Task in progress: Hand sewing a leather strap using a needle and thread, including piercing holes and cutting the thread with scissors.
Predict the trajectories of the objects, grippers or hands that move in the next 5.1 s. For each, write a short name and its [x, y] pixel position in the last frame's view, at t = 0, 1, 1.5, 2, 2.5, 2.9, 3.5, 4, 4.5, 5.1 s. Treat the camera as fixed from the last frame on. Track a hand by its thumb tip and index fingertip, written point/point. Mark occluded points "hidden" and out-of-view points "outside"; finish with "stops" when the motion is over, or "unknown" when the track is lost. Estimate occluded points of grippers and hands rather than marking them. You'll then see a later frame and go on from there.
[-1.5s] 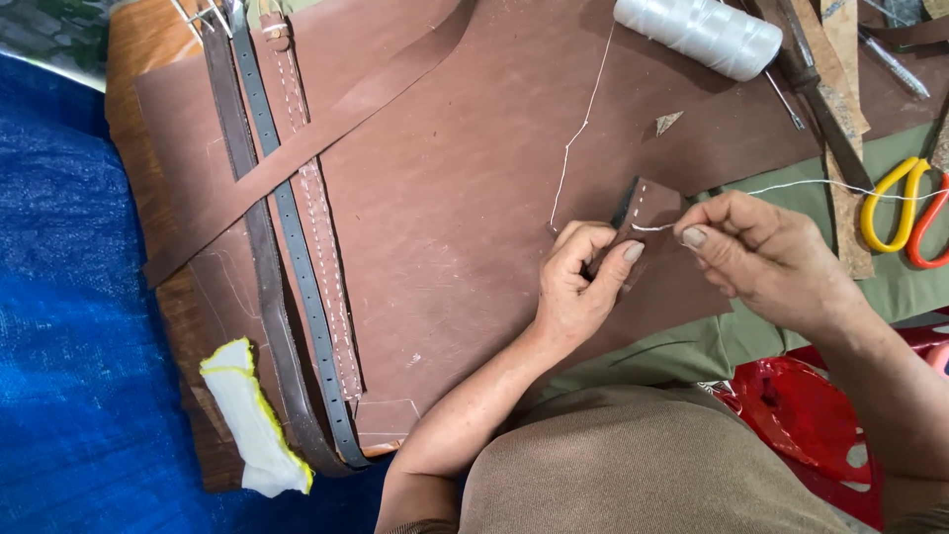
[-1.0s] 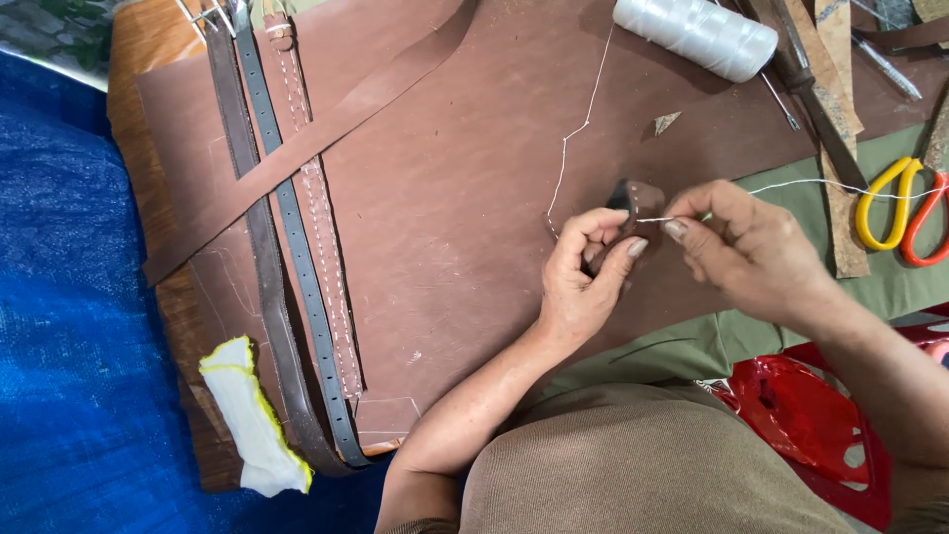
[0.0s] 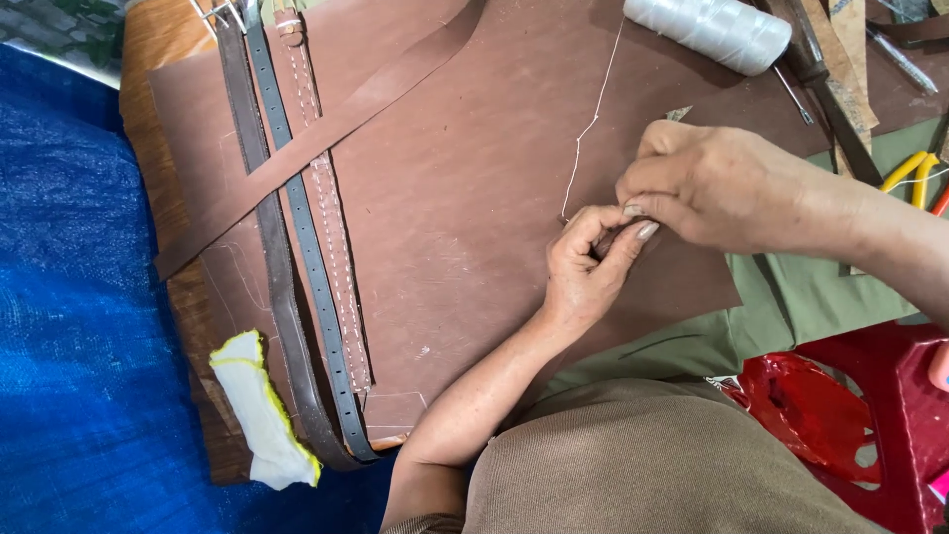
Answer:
brown leather strap with partial white stitching: [611, 242] [658, 185] [608, 251] [659, 208] [617, 200] [604, 209] [600, 231] [605, 256] [613, 256] [598, 255]
wooden-handled sewing awl: hidden hidden hidden hidden [622, 232] [612, 241] [619, 253] [638, 278] [631, 288] [635, 290]
white sewing thread: [578, 148] [644, 209] [648, 225] [654, 175] [690, 153] [675, 160] [669, 172] [641, 198] [636, 212] [662, 201]
left hand: [646, 230]/[638, 223] [631, 230]/[631, 220] [646, 247]/[641, 230] [622, 232]/[624, 205] [594, 211]/[592, 187] [586, 215]/[582, 186] [594, 229]/[597, 195] [590, 232]/[595, 199] [622, 269]/[598, 236] [597, 234]/[597, 242]
right hand: [634, 200]/[639, 213] [663, 225]/[648, 230] [629, 202]/[640, 202] [660, 165]/[660, 165] [629, 241]/[626, 224] [595, 249]/[596, 237] [600, 265]/[602, 252] [621, 287]/[621, 273] [620, 300]/[628, 295] [627, 304]/[618, 283]

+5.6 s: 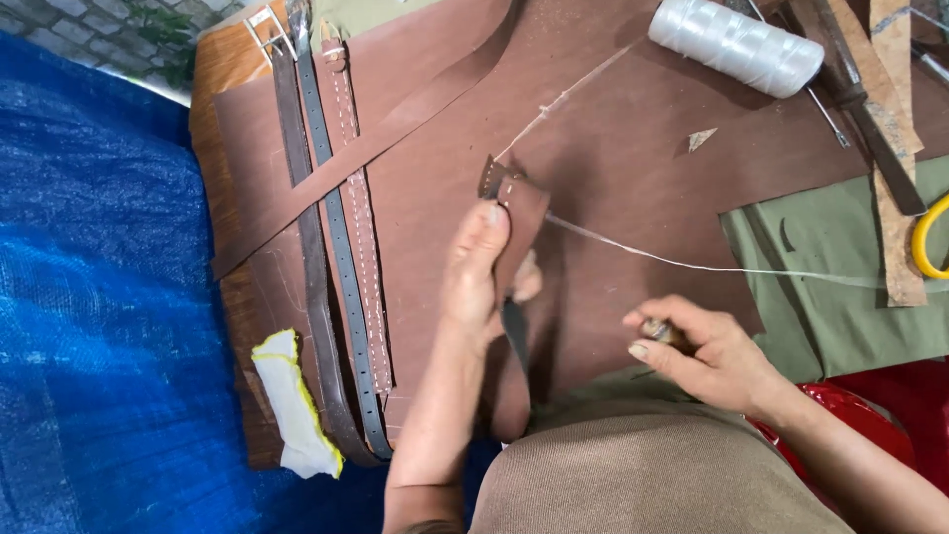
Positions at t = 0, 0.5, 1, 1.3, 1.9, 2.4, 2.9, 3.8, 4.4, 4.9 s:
brown leather strap with partial white stitching: [519, 237] [529, 272] [571, 282] [571, 275] [557, 260] [542, 251] [550, 258] [563, 264] [583, 249] [579, 244]
wooden-handled sewing awl: [657, 329] [648, 312] [632, 244] [627, 233] [615, 216] hidden hidden hidden hidden hidden
white sewing thread: [608, 242] [616, 239] [552, 243] [547, 233] [541, 201] [520, 201] [518, 210] [521, 213] [533, 211] [533, 215]
left hand: [500, 215]/[501, 231] [514, 220]/[580, 223] [529, 231]/[563, 223] [531, 236]/[535, 229] [516, 227]/[507, 215] [532, 235]/[525, 217] [524, 232]/[532, 219] [537, 237]/[541, 234] [554, 244]/[556, 237] [552, 249]/[555, 243]
right hand: [639, 354]/[633, 331] [597, 308]/[598, 298] [583, 252]/[607, 261] [582, 247]/[601, 251] [572, 230]/[586, 229] [596, 242]/[572, 236] [584, 256]/[568, 257] [584, 264]/[571, 267] [583, 253]/[573, 267] [594, 266]/[570, 239]

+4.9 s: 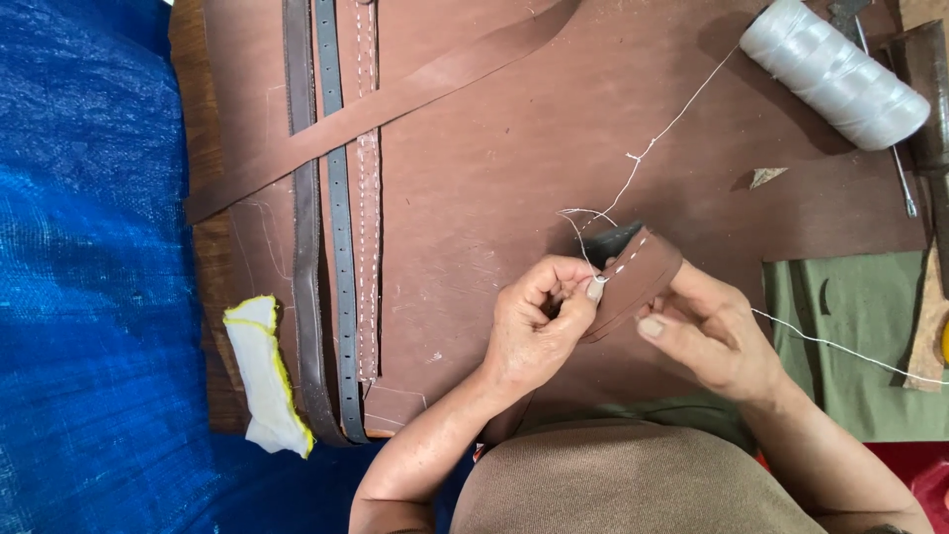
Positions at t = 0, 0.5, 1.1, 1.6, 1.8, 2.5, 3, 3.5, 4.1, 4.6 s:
brown leather strap with partial white stitching: [629, 289] [625, 303] [622, 305] [612, 309] [605, 312] [598, 299] [603, 346] [614, 354] [607, 357] [616, 364]
wooden-handled sewing awl: hidden hidden hidden hidden hidden hidden [640, 339] [653, 348] [645, 351] [652, 361]
white sewing thread: [581, 243] [584, 247] [586, 247] [574, 247] [567, 244] [572, 247] [616, 253] [598, 297] [598, 307] [604, 308]
left hand: [594, 287]/[600, 282] [607, 294]/[606, 274] [603, 285]/[608, 282] [599, 282]/[604, 282] [598, 284]/[602, 284] [578, 271]/[587, 266] [596, 319]/[614, 302] [580, 321]/[582, 333] [578, 319]/[575, 329] [584, 318]/[578, 326]
right hand: [642, 319]/[618, 281] [627, 262]/[617, 250] [626, 265]/[620, 243] [619, 266]/[616, 247] [622, 263]/[618, 247] [612, 314]/[614, 297] [638, 357]/[628, 339] [655, 369]/[649, 349] [642, 372]/[644, 347] [650, 384]/[649, 359]

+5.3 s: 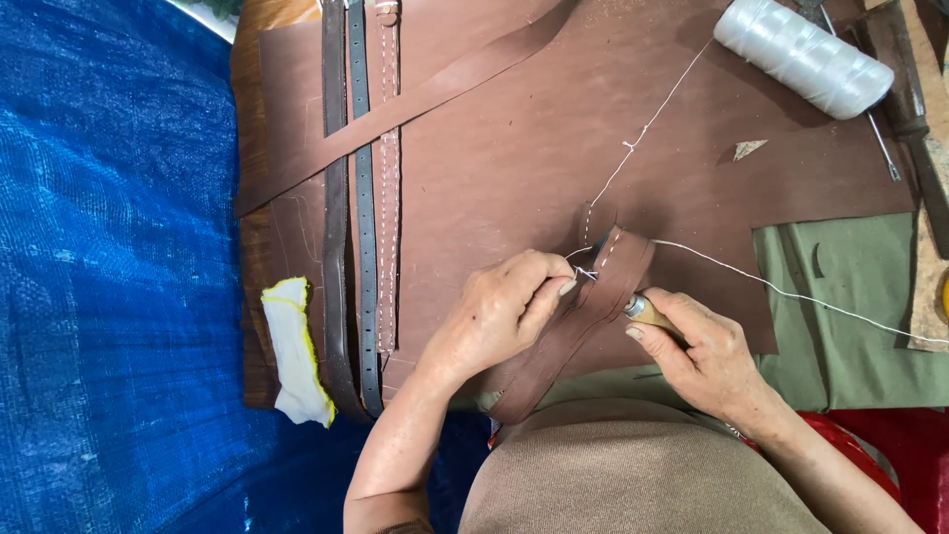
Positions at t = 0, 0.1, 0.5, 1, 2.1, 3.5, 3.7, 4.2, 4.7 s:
brown leather strap with partial white stitching: [596, 307] [596, 308] [590, 313] [613, 318] [603, 315] [590, 306] [586, 308] [573, 311] [578, 282]
wooden-handled sewing awl: [639, 307] [636, 308] [624, 322] [646, 331] [634, 331] [618, 306] [617, 310] [623, 324] [626, 308]
white sewing thread: [580, 254] [578, 255] [575, 287] [596, 275] [569, 277] [576, 259] [572, 258] [646, 275] [637, 264]
left hand: [565, 281]/[569, 281] [565, 283]/[569, 283] [566, 277]/[565, 279] [578, 271]/[586, 273] [549, 285]/[559, 292] [577, 273]/[576, 277] [572, 275]/[574, 289] [554, 280]/[570, 289] [607, 311]/[562, 237]
right hand: [636, 328]/[639, 303] [633, 329]/[635, 304] [628, 343]/[628, 320] [646, 344]/[633, 360] [633, 347]/[619, 352] [615, 320]/[608, 310] [612, 325]/[606, 311] [629, 342]/[616, 323] [622, 327]/[625, 304]

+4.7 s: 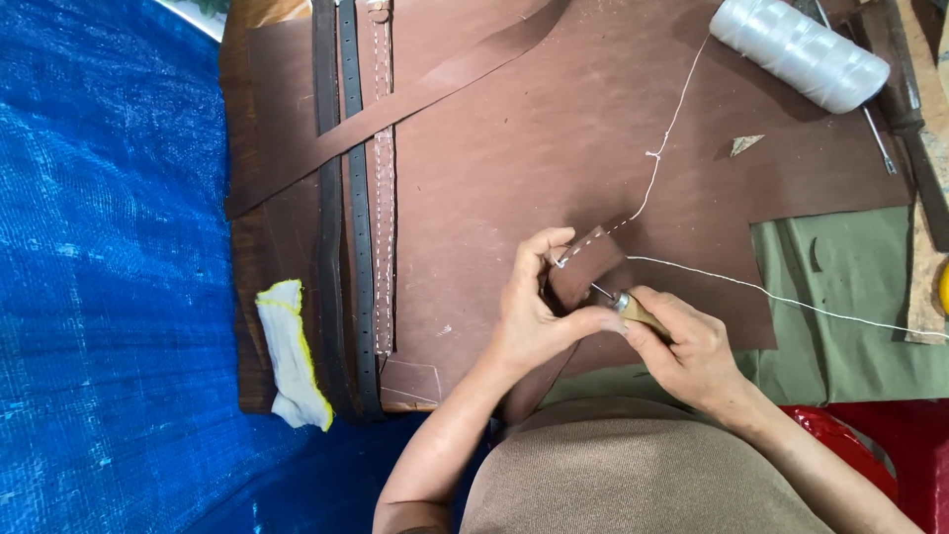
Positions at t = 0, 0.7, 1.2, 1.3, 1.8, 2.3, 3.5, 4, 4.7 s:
brown leather strap with partial white stitching: [578, 279] [583, 260] [565, 281] [519, 241] [569, 227] [580, 205] [541, 163] [561, 157] [539, 158]
wooden-handled sewing awl: [626, 304] [619, 324] [628, 332] [620, 339] [652, 271] [685, 208] hidden hidden hidden
white sewing thread: [638, 260] [632, 267] [565, 272] [546, 270] [591, 226] [622, 156] [635, 98] [598, 97] [582, 114]
left hand: [608, 308]/[561, 233] [558, 264]/[561, 251] [523, 247]/[527, 233] [506, 234]/[511, 220] [569, 189]/[573, 180] [598, 124]/[602, 103] [543, 82]/[554, 45] [557, 97]/[577, 70] [539, 90]/[558, 75]
right hand: [622, 323]/[625, 300] [631, 335]/[622, 353] [641, 338]/[622, 364] [634, 353]/[622, 368] [644, 295]/[657, 266] [672, 230]/[696, 203] [653, 129]/[655, 113] [594, 105]/[587, 101] [625, 94]/[619, 86]

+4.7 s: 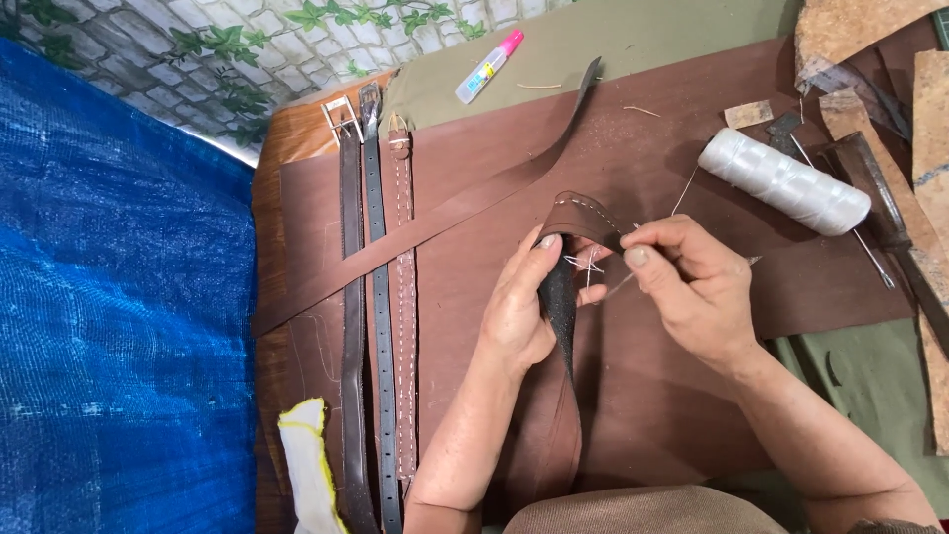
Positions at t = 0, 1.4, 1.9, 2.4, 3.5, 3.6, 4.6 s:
brown leather strap with partial white stitching: [559, 297] [594, 303] [588, 301] [575, 301] [553, 297] [551, 298] [601, 306]
white sewing thread: [596, 264] [618, 248] [607, 262] [605, 260] [597, 267] [595, 269] [641, 246]
left hand: [555, 240]/[570, 226] [567, 240]/[574, 248] [562, 243]/[570, 247] [557, 235]/[565, 242] [537, 223]/[551, 224] [534, 221]/[547, 222] [585, 247]/[589, 259]
right hand: [633, 249]/[627, 241] [612, 279]/[604, 289] [629, 269]/[632, 263] [622, 270]/[633, 257] [626, 274]/[609, 280] [630, 281]/[610, 290] [696, 253]/[694, 184]

